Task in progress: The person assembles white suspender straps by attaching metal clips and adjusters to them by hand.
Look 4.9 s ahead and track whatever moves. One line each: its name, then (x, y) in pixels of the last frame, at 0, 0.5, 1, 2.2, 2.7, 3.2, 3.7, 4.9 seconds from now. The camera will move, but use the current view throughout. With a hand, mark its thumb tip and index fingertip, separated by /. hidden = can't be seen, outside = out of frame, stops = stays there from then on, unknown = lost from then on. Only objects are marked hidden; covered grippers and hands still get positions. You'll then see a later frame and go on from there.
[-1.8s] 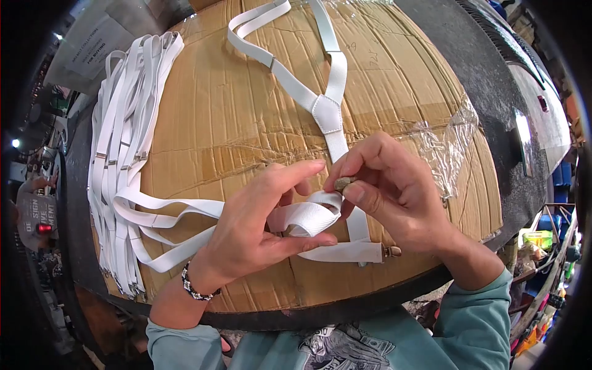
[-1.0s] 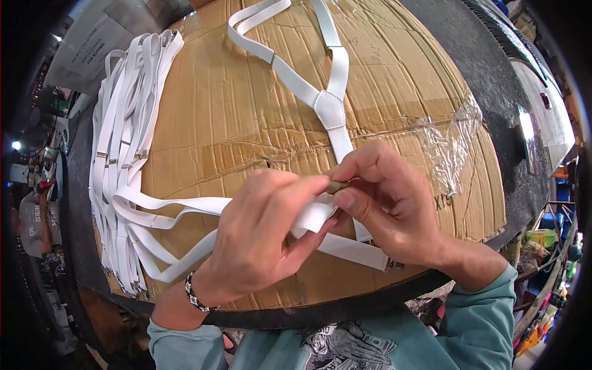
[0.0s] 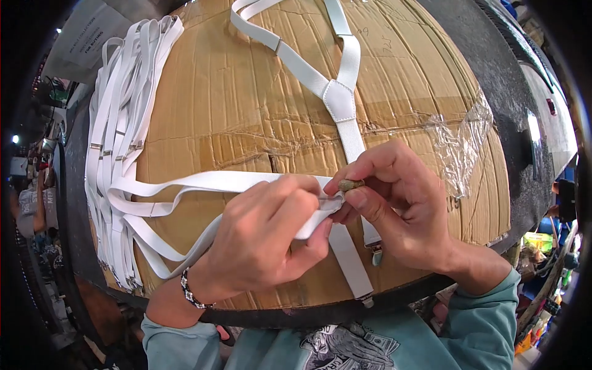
white suspenders with metal clips: (311, 216) (304, 206) (303, 198) (293, 190) (298, 191) (301, 194) stops
small brownish-gray lump: (350, 185) (353, 176) (354, 179) (356, 198) (355, 200) hidden hidden (351, 181)
left hand: (319, 221)/(323, 198) (310, 222)/(319, 191) (309, 218)/(318, 196) (307, 222)/(312, 200) (310, 226)/(316, 205) (313, 230)/(321, 206) (312, 229)/(319, 208) (310, 216)/(319, 200)
right hand: (352, 194)/(351, 173) (353, 187)/(357, 164) (357, 188)/(362, 165) (368, 203)/(360, 193) (372, 206)/(361, 199) (368, 215)/(360, 209) (361, 222)/(349, 215) (358, 183)/(357, 168)

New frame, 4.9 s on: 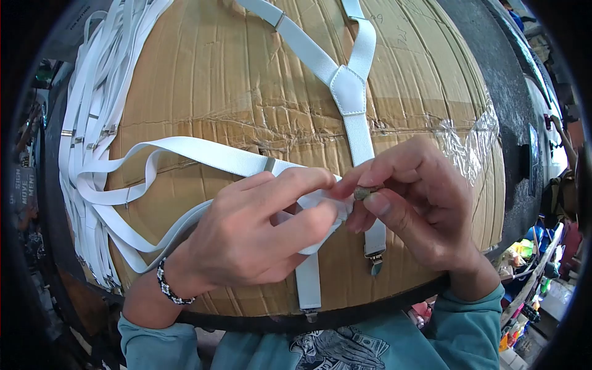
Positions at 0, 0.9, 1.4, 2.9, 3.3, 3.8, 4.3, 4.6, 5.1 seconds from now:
white suspenders with metal clips: (305, 202) (297, 203) (298, 194) (294, 244) (304, 250) (303, 239) (320, 243) stops
left hand: (308, 225)/(322, 211) (306, 240)/(310, 241) (309, 245)/(311, 246) (316, 249)/(320, 217) (319, 246)/(325, 217) (318, 248)/(329, 222) (324, 243)/(330, 220) stops
right hand: (372, 197)/(372, 178) (376, 194)/(351, 178) (371, 213)/(354, 198) (353, 242)/(349, 231) (353, 246)/(350, 234) (359, 249)/(357, 242) (361, 244)/(362, 240) (398, 214)/(398, 204) (360, 238)/(359, 231)

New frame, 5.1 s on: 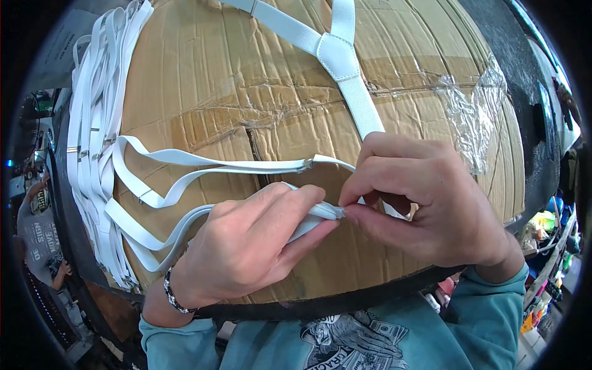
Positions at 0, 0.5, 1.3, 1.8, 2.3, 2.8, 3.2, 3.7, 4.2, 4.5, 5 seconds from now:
small brownish-gray lump: hidden hidden hidden hidden (336, 206) (338, 207) (339, 207) (340, 208) (343, 196) (345, 189) (348, 175)
left hand: (323, 223)/(320, 194) (323, 225)/(321, 195) (322, 219)/(318, 194) (322, 219)/(316, 192) (315, 217)/(316, 190) (317, 219)/(311, 192) (322, 221)/(317, 194) (317, 221)/(317, 194) (317, 220)/(313, 194) (314, 212)/(313, 189) (318, 215)/(315, 190)
right hand: (358, 210)/(355, 202) (355, 215)/(349, 206) (381, 181)/(375, 174) (356, 213)/(360, 190) (351, 219)/(348, 202) (370, 218)/(365, 209) (365, 216)/(359, 211) (360, 216)/(357, 209) (361, 215)/(352, 209) (351, 205)/(342, 201) (361, 180)/(357, 169)

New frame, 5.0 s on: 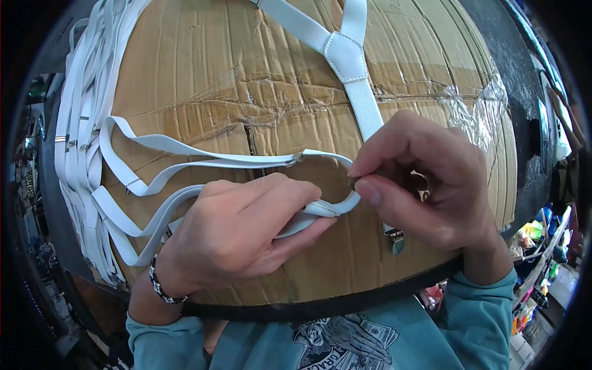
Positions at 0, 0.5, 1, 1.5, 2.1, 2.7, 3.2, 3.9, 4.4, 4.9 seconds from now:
white suspenders with metal clips: (303, 218) (304, 223) (299, 215) (300, 218) (303, 220) (311, 223) (306, 218) (303, 215) (303, 214) (301, 188)
small brownish-gray lump: (353, 182) (351, 190) (350, 197) (348, 204) hidden hidden hidden (378, 160) (374, 171) (368, 183)
left hand: (317, 220)/(317, 195) (308, 219)/(311, 198) (313, 215)/(311, 194) (316, 219)/(313, 194) (316, 222)/(316, 197) (309, 227)/(317, 200) (311, 221)/(313, 197) (318, 218)/(314, 193) (319, 219)/(317, 191) (317, 203)/(310, 172)
right hand: (366, 187)/(363, 176) (334, 204)/(331, 194) (356, 200)/(354, 187) (363, 206)/(353, 196) (353, 212)/(345, 202) (351, 223)/(351, 215) (357, 218)/(355, 213) (370, 185)/(364, 148) (338, 212)/(341, 199) (371, 184)/(354, 143)

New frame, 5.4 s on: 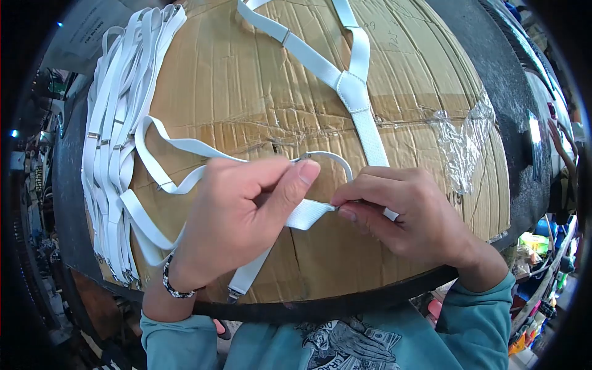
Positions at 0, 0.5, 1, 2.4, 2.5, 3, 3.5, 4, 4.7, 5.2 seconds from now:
white suspenders with metal clips: (302, 215) (298, 198) (296, 187) (303, 206) (303, 206) (308, 204) (316, 202) stops
small brownish-gray lump: (337, 209) hidden hidden (329, 224) (335, 219) (345, 204) (350, 205) (346, 208) (346, 198) (346, 200)
left hand: (306, 181)/(299, 187) (331, 209)/(358, 169) (324, 206)/(349, 168) (321, 224)/(322, 214) (318, 224)/(317, 214) (319, 223)/(316, 214) (322, 221)/(316, 212) (319, 224)/(314, 214) (320, 218)/(316, 206) (330, 215)/(314, 207)
right hand: (349, 214)/(345, 202) (368, 196)/(363, 188) (371, 186)/(362, 187) (348, 226)/(336, 218) (354, 220)/(343, 211) (361, 204)/(351, 195) (365, 208)/(354, 197) (363, 212)/(351, 200) (361, 201)/(351, 192) (357, 204)/(356, 192)

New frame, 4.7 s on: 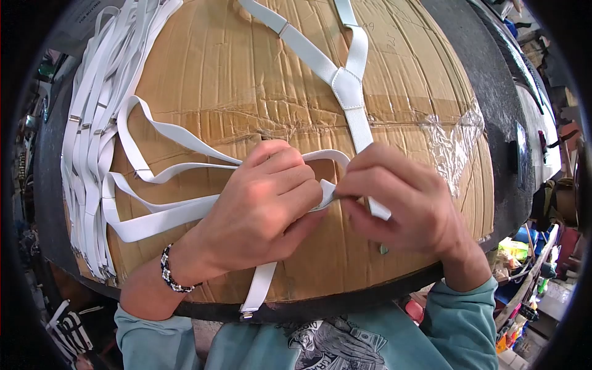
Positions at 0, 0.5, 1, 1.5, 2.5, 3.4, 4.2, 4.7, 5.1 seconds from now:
white suspenders with metal clips: (310, 196) (309, 195) (310, 195) (313, 193) (311, 200) (318, 179) (295, 178) (287, 171) (282, 174)
small brownish-gray lump: (339, 195) (339, 197) (325, 213) (338, 202) (376, 174) (404, 128) (357, 205) (360, 177) hidden
left hand: (308, 216)/(306, 203) (319, 213)/(304, 204) (316, 214)/(304, 204) (314, 213)/(309, 204) (328, 212)/(318, 197) (330, 222)/(327, 210) (317, 225)/(334, 198) (319, 217)/(339, 188) (323, 214)/(321, 206)
right hand: (353, 200)/(345, 190) (349, 202)/(351, 189) (341, 210)/(343, 205) (348, 207)/(352, 194) (381, 177)/(383, 165) (410, 134)/(399, 118) (367, 202)/(352, 191) (369, 186)/(357, 167) (344, 215)/(333, 204)

